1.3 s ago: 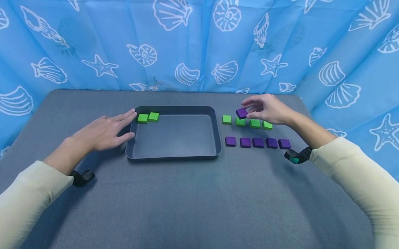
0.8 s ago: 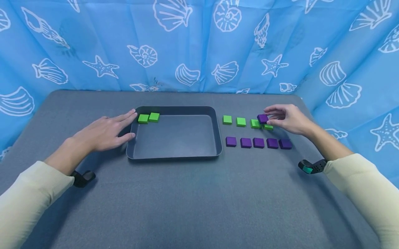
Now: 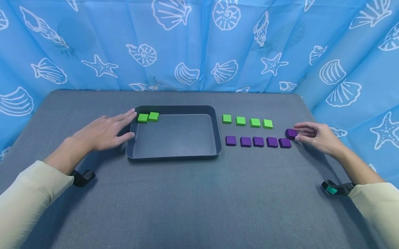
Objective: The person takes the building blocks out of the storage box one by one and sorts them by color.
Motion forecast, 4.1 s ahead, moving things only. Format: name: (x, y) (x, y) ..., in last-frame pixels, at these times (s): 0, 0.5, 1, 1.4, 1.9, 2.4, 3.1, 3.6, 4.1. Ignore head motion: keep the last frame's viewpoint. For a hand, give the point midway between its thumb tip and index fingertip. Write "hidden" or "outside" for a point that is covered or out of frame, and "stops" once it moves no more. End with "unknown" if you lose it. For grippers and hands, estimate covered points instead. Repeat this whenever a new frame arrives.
purple block: (291, 133) (297, 141) stops
right hand: (299, 132) (305, 140) (304, 140) (296, 123) (248, 107) (211, 108) (178, 113) (167, 116) (159, 116)

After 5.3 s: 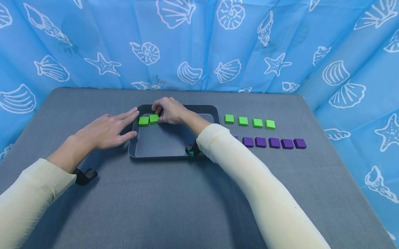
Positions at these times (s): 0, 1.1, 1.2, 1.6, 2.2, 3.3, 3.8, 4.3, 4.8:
green block: (154, 119) (181, 119) (187, 116) (213, 116) (252, 117) (285, 126) stops
right hand: (159, 116) (186, 117) (192, 115) (220, 115) (259, 117) (292, 126) (284, 118) (239, 101) (200, 102)

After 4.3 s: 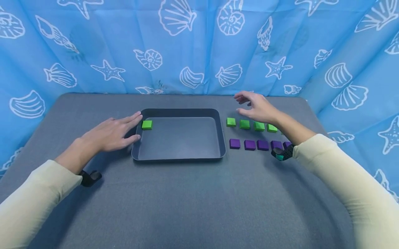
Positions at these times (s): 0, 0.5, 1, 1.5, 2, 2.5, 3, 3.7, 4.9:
green block: (147, 124) (147, 124) (147, 124) (147, 124) (147, 124) (146, 124) (150, 125) (171, 130) (241, 121)
right hand: (239, 105) (202, 106) (177, 117) (160, 122) (152, 123) (150, 122) (152, 122) (173, 126) (246, 120)

